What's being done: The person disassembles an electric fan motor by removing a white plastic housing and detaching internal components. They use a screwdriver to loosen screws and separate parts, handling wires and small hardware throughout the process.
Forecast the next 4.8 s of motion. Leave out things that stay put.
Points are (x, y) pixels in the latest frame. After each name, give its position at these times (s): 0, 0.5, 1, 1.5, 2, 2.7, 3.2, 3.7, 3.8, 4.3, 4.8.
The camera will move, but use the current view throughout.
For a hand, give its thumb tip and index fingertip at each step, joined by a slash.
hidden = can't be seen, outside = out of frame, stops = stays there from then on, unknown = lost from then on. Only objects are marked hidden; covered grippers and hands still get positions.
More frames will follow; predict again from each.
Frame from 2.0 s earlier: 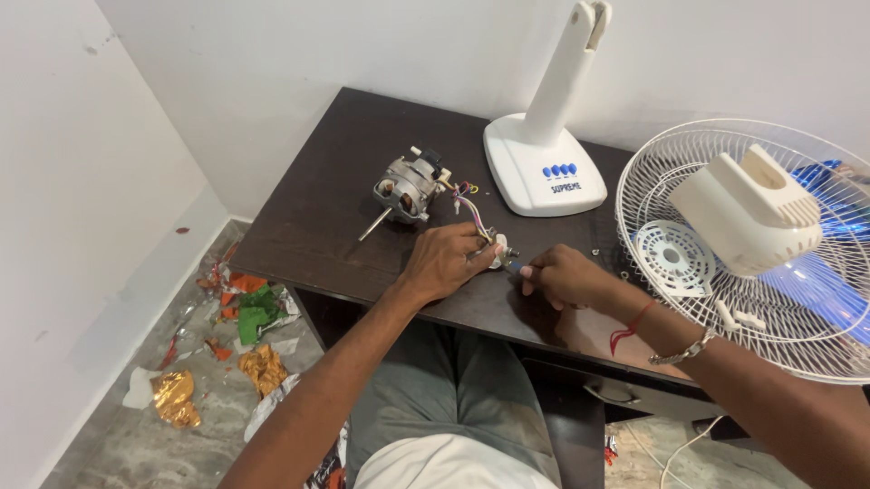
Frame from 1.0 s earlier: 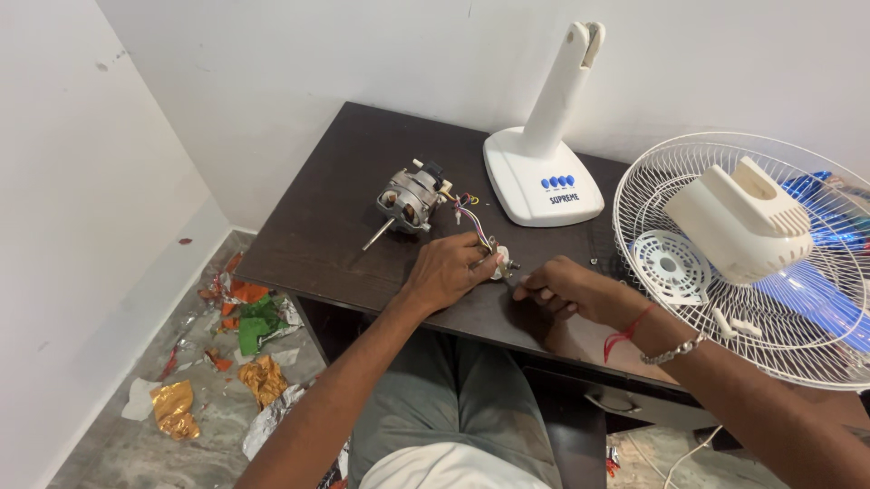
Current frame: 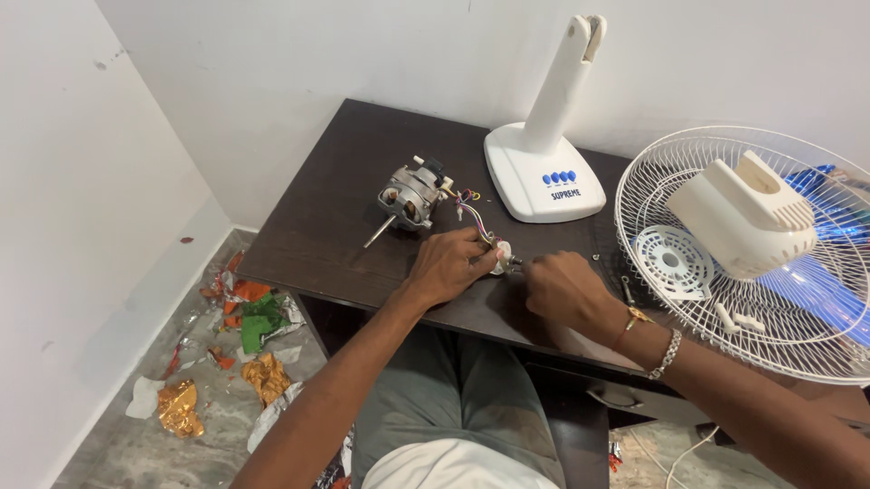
small white plastic motor part with wires and metal fitting: (500, 257) (501, 257) (501, 260) (499, 258) (500, 254) (504, 256) (501, 248) (492, 246) (491, 244) stops
small dark metal hand tool: (519, 268) (515, 279) (515, 279) (515, 270) (519, 266) (530, 273) (513, 268) (505, 266) (503, 263) (506, 260) (517, 249)
left hand: (502, 252)/(494, 257) (502, 252)/(495, 254) (503, 253)/(494, 258) (502, 250)/(491, 260) (504, 251)/(494, 256) (505, 252)/(497, 252) (495, 251)/(497, 234) (484, 241)/(491, 229) (484, 242)/(488, 230) (487, 245)/(492, 230) (497, 250)/(491, 238)
right hand: (536, 292)/(539, 284) (533, 276)/(527, 292) (525, 278)/(524, 293) (528, 289)/(532, 285) (533, 274)/(534, 276) (538, 270)/(531, 293) (529, 273)/(521, 283) (517, 272)/(509, 281) (514, 272)/(506, 281) (517, 275)/(517, 277) (526, 257)/(528, 255)

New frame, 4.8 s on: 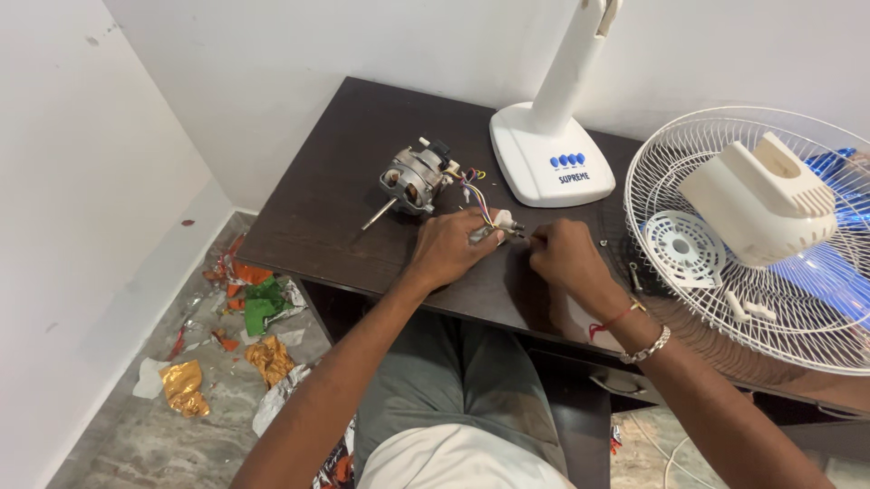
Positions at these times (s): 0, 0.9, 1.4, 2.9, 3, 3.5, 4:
small dark metal hand tool: (522, 235) (524, 256) (514, 251) (524, 244) stops
right hand: (532, 244)/(533, 241) (528, 247)/(519, 258) (513, 258)/(515, 271) (537, 250)/(538, 246) (535, 253)/(533, 246) (534, 257)/(522, 252) (538, 255)/(531, 242)

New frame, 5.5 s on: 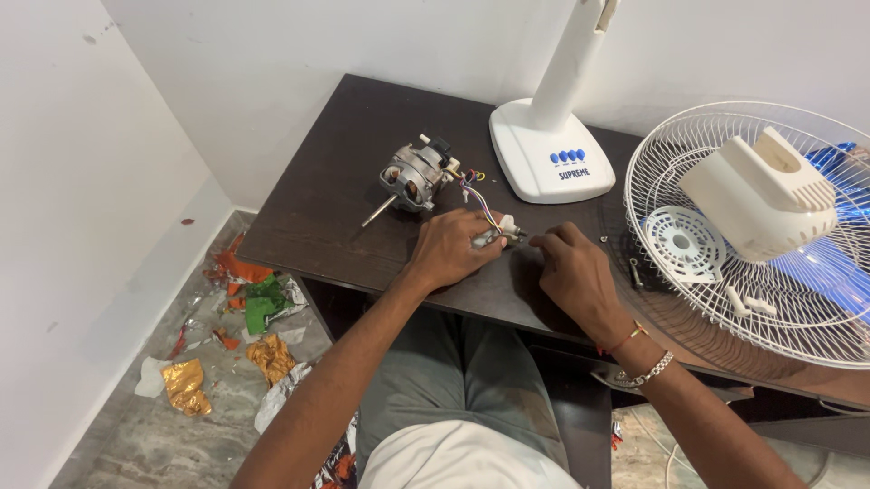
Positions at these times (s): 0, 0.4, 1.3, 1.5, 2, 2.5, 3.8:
small dark metal hand tool: (525, 239) (525, 248) (521, 239) (525, 243) (525, 239) (524, 237) (541, 254)
right hand: (549, 254)/(534, 240) (537, 251)/(537, 244) (530, 247)/(529, 240) (532, 246)/(536, 242) (534, 247)/(533, 238) (538, 251)/(534, 239) (537, 257)/(545, 249)

